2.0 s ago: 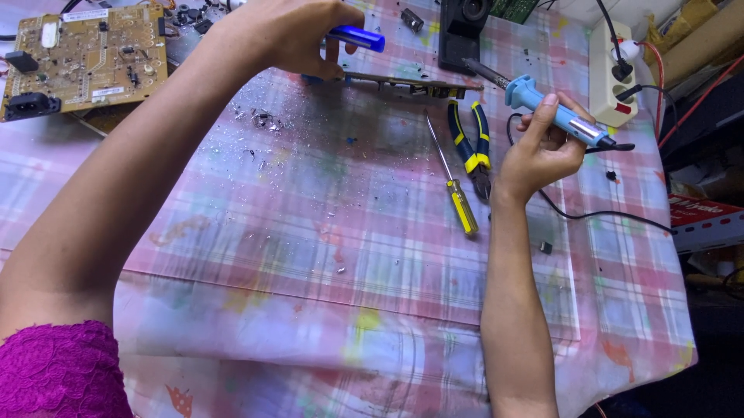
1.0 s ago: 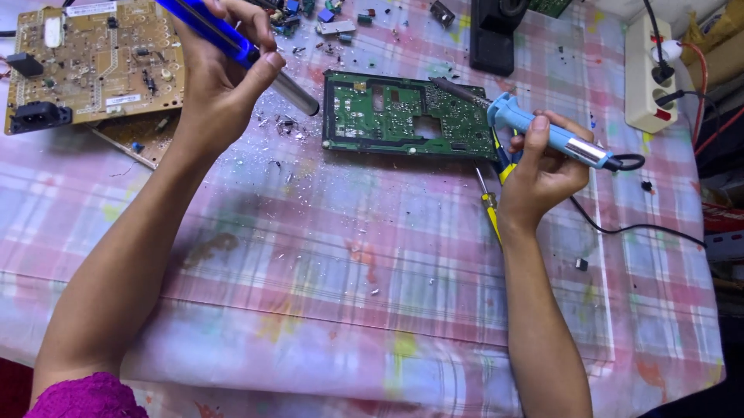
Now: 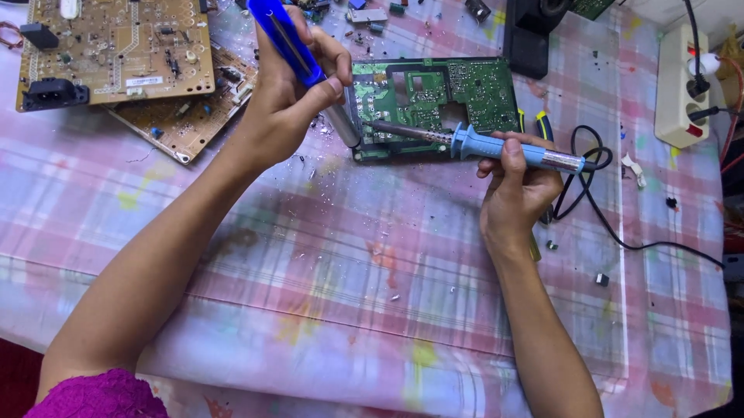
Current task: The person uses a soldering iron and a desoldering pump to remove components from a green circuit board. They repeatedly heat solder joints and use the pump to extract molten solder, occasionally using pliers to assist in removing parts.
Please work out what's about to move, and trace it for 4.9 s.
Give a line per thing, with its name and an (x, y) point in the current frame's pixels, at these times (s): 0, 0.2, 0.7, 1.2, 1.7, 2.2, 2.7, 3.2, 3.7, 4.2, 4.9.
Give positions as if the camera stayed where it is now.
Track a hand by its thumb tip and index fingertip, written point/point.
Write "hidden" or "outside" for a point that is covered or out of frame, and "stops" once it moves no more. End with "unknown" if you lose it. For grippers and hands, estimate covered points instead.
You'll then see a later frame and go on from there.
green circuit board with cutouts: (434, 107) (434, 107) (434, 107) (434, 107) (434, 107) (434, 107) (406, 114) (410, 117) (405, 125) (405, 127) (413, 122)
light blue soldering iron: (488, 146) (484, 146) (482, 146) (498, 140) (538, 134) (607, 132) (596, 143) (570, 140) (591, 162) (499, 157) (491, 180)
blue and silver desoldering pump: (309, 73) (310, 77) (309, 76) (311, 76) (309, 74) (287, 65) (286, 66) (442, 7) (459, 18) (364, 64) (310, 28)
left hand: (339, 80)/(313, 41) (339, 82)/(315, 44) (339, 82)/(315, 44) (338, 83)/(315, 43) (339, 81)/(313, 40) (320, 71)/(293, 50) (314, 64)/(297, 35) (435, 16)/outside (461, 52)/(477, 14) (386, 101)/(389, 56) (337, 33)/(324, 17)
right hand: (509, 140)/(511, 140) (504, 140)/(506, 137) (505, 140)/(504, 138) (519, 136)/(519, 135) (569, 135)/(563, 135) (626, 134)/(623, 133) (625, 136)/(615, 141) (579, 133)/(579, 132) (625, 152)/(607, 155) (499, 153)/(501, 153) (487, 172)/(489, 176)

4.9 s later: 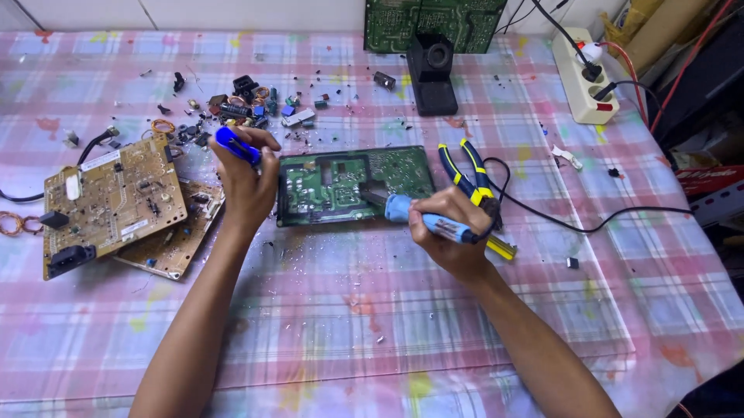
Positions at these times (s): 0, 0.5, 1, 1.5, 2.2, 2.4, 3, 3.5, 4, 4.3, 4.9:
green circuit board with cutouts: (355, 185) (375, 202) stops
light blue soldering iron: (413, 214) (444, 209) (427, 231) (438, 247) (448, 259) (446, 261) (460, 258) (450, 262) (456, 257) (430, 261) (422, 267)
blue and silver desoldering pump: (243, 150) (264, 169) (285, 182) (284, 196) (305, 198) (313, 206) (310, 201) (313, 208) (319, 223) (320, 223) (319, 212)
left hand: (266, 145)/(250, 139) (285, 160)/(267, 156) (307, 175)/(294, 173) (315, 187)/(297, 188) (342, 199)/(316, 186) (343, 204)/(325, 194) (344, 200)/(330, 193) (343, 210)/(324, 197) (355, 226)/(346, 220) (355, 224)/(345, 217) (353, 217)/(337, 209)
right hand: (407, 209)/(410, 211) (444, 212)/(445, 215) (419, 236)/(419, 233) (438, 262)/(435, 254) (442, 271)/(444, 261) (439, 274)/(441, 264) (453, 270)/(455, 262) (443, 274)/(444, 267) (448, 267)/(451, 260) (426, 274)/(425, 263) (421, 284)/(417, 277)

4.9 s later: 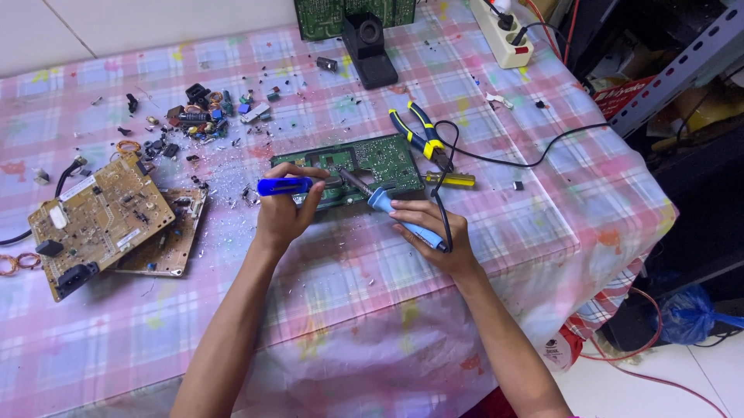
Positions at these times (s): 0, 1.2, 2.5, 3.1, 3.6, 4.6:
light blue soldering iron: (391, 207) (394, 201) (352, 180) (340, 180) stops
blue and silver desoldering pump: (295, 186) (289, 179) (276, 170) (277, 178) (274, 176) (282, 177)
yellow-handled screwdriver: (439, 179) (439, 179) (439, 179) (439, 179) (447, 183) (502, 195)
left hand: (325, 183)/(310, 179) (316, 175)/(298, 166) (304, 171)/(284, 163) (309, 173)/(295, 169) (307, 170)/(291, 166) (307, 175)/(289, 164)
right hand: (394, 222)/(389, 216) (395, 218)/(391, 212) (354, 200)/(347, 193) (373, 231)/(356, 196) (465, 195)/(459, 183) (528, 210)/(529, 191)

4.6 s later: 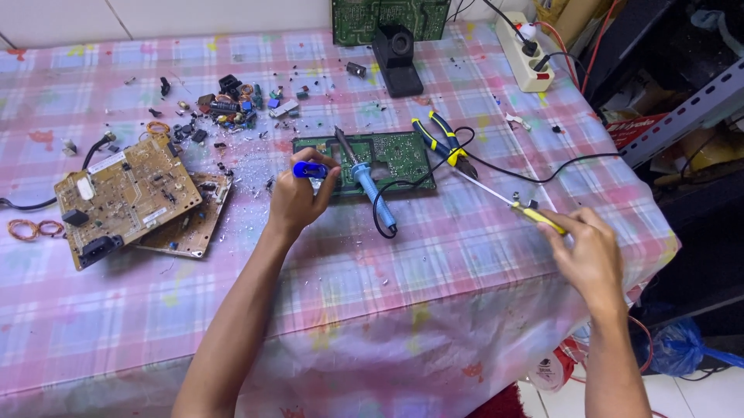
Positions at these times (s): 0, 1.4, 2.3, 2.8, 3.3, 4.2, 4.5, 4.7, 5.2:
light blue soldering iron: (366, 181) (391, 147) (413, 147) (399, 153) (403, 151) (411, 149) (402, 149) (400, 152) (415, 146)
blue and silver desoldering pump: (313, 171) (306, 171) (269, 148) (257, 154) (273, 153) (265, 158) (282, 162) stops
yellow-handled screwdriver: (522, 209) (479, 175) stops
left hand: (336, 172)/(320, 159) (335, 168)/(318, 160) (289, 143)/(275, 139) (274, 144)/(261, 139) (293, 147)/(280, 142) (287, 152)/(267, 148) (306, 153)/(285, 149) (307, 157)/(288, 154) (302, 158)/(273, 148)
right hand: (542, 227)/(544, 209) (398, 157)/(401, 152) (436, 134)/(431, 137) (422, 142)/(417, 142) (424, 140)/(421, 141) (433, 138)/(428, 140) (425, 142)/(421, 143) (422, 141)/(418, 145) (438, 131)/(432, 137)

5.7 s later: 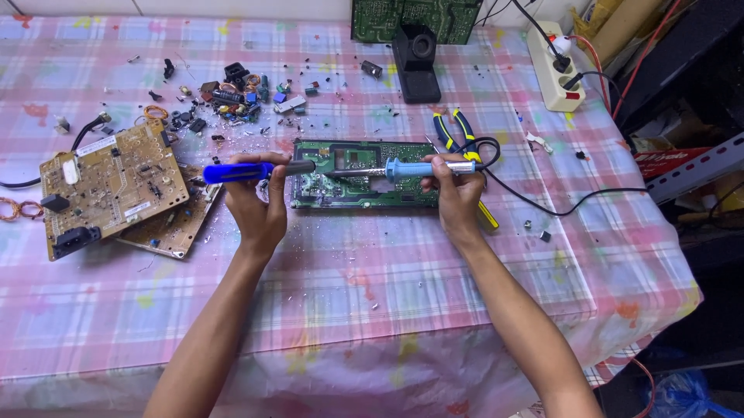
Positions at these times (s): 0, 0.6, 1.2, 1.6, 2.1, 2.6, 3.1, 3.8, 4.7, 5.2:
right hand: (436, 157)/(429, 161) (439, 158)/(431, 159) (428, 160)/(420, 163) (432, 161)/(424, 165) (425, 165)/(417, 168) (425, 164)/(418, 166) (424, 166)/(418, 168) (434, 160)/(427, 167) stops

